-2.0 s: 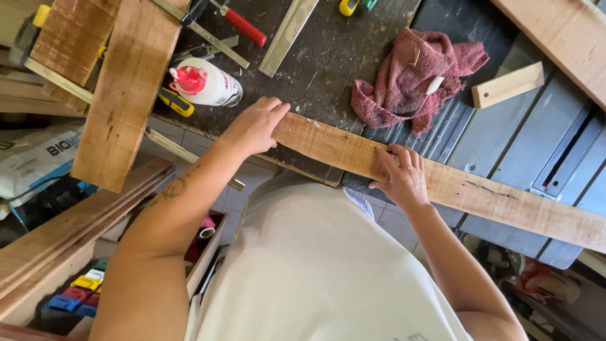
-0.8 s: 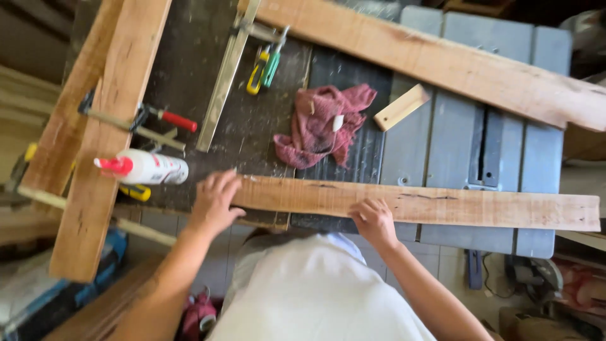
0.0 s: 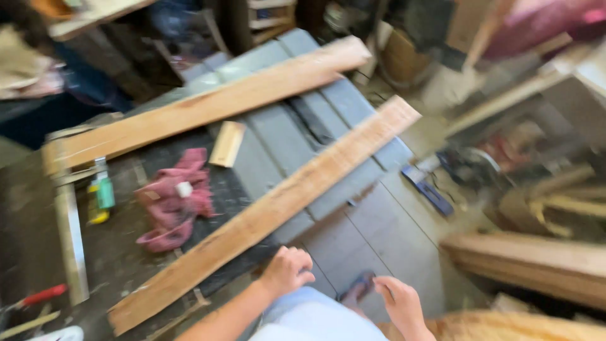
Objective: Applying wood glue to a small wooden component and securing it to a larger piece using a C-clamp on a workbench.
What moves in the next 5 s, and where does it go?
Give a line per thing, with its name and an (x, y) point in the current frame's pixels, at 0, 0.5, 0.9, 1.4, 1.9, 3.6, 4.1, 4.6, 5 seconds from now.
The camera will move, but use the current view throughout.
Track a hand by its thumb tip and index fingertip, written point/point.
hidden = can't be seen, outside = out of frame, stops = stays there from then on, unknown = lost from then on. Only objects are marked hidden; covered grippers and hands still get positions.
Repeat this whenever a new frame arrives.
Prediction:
left hand: (314, 279)/(308, 271) (414, 228)/(409, 228) (451, 166)/(453, 164) (459, 105)/(461, 99) (409, 36)/(411, 33) outside outside outside outside
right hand: (380, 286)/(374, 282) (494, 259)/(493, 258) (525, 206)/(522, 204) (541, 124)/(537, 122) (460, 57)/(456, 58) unknown

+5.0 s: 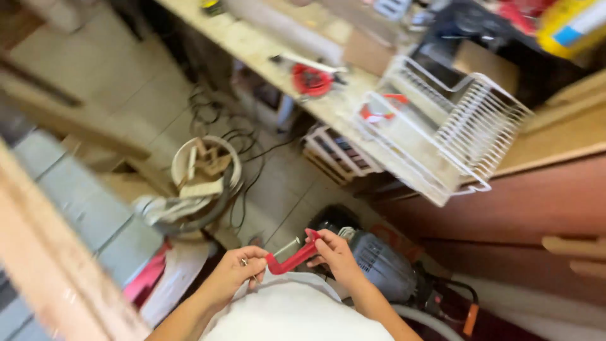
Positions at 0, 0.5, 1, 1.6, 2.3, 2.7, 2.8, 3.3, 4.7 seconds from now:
red C-clamp: (292, 256) outside outside outside outside outside outside outside outside
left hand: (266, 263)/(272, 265) outside outside outside outside outside outside outside outside
right hand: (316, 241)/(306, 237) (192, 313)/(195, 323) outside outside outside outside outside outside outside

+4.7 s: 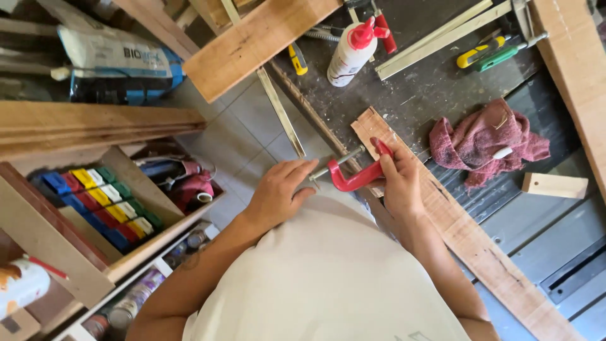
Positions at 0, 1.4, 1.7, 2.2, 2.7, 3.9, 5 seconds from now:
red C-clamp: (358, 175) (319, 182) (333, 181) (339, 178) (340, 178) (346, 182) (352, 174)
left hand: (316, 190)/(317, 164) (264, 223)/(272, 187) (280, 228)/(291, 193) (282, 227)/(291, 186) (275, 220)/(283, 177) (275, 229)/(287, 194) (275, 214)/(289, 170)
right hand: (383, 154)/(377, 147) (349, 161)/(348, 148) (365, 157)/(363, 145) (371, 154)/(370, 142) (370, 153)/(369, 142) (379, 156)/(378, 145) (382, 154)/(382, 143)

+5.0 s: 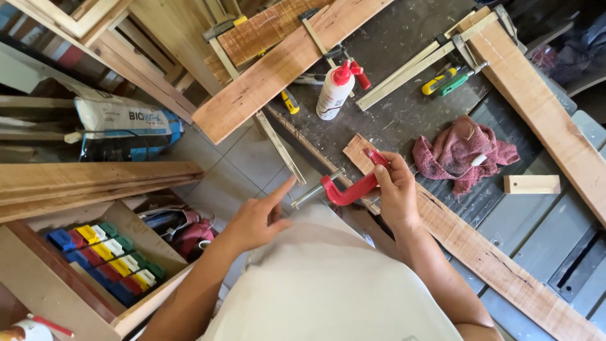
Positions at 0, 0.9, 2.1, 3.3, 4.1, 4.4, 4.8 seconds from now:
red C-clamp: (355, 188) (358, 185) (363, 174) (372, 174) (368, 191) (364, 179) (369, 173)
left hand: (291, 232)/(299, 189) (297, 237)/(306, 198) (295, 216)/(299, 171) (293, 214)/(306, 167) (323, 215)/(323, 196) (331, 200)/(329, 194) (341, 191)/(337, 188)
right hand: (379, 165)/(376, 156) (382, 163)/(380, 154) (390, 152)/(388, 143) (400, 154)/(399, 145) (384, 171)/(382, 165) (373, 161)/(376, 158) (377, 154)/(385, 152)

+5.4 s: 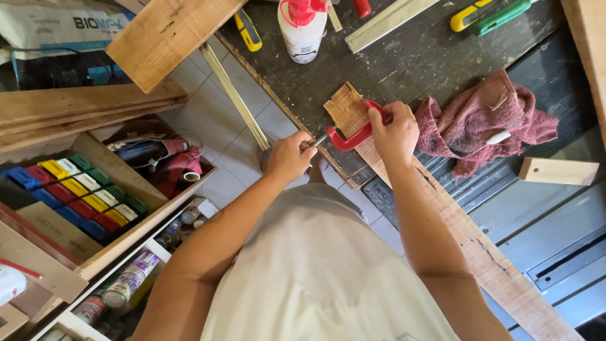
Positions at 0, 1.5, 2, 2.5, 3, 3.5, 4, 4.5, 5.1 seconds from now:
left hand: (315, 150)/(313, 143) (297, 149)/(302, 155) (299, 159)/(293, 145) (304, 155)/(299, 156) (302, 152)/(307, 165) (304, 164)/(304, 153) (306, 164)/(300, 143) (303, 151)/(309, 160) (304, 152)/(307, 152)

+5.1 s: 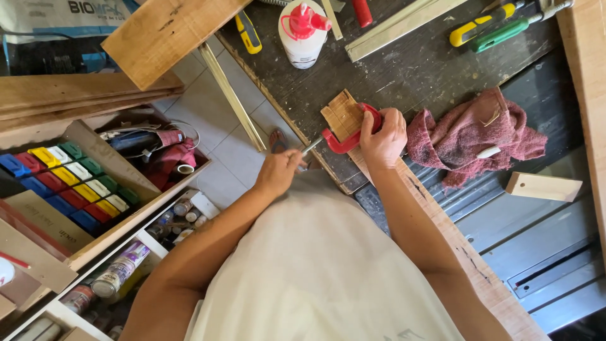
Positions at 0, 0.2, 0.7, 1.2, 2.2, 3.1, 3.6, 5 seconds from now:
left hand: (300, 155)/(302, 154) (294, 144)/(300, 152) (309, 166)/(295, 153) (305, 154)/(292, 151) (303, 142)/(307, 152) (305, 144)/(307, 154) (315, 127)/(305, 120) (311, 132)/(294, 130)
right hand: (367, 114)/(378, 118) (367, 114)/(379, 117) (365, 111)/(378, 114) (361, 108)/(375, 113) (363, 104)/(378, 113) (323, 143)/(372, 93) (323, 142)/(369, 93) (330, 143)/(337, 125)

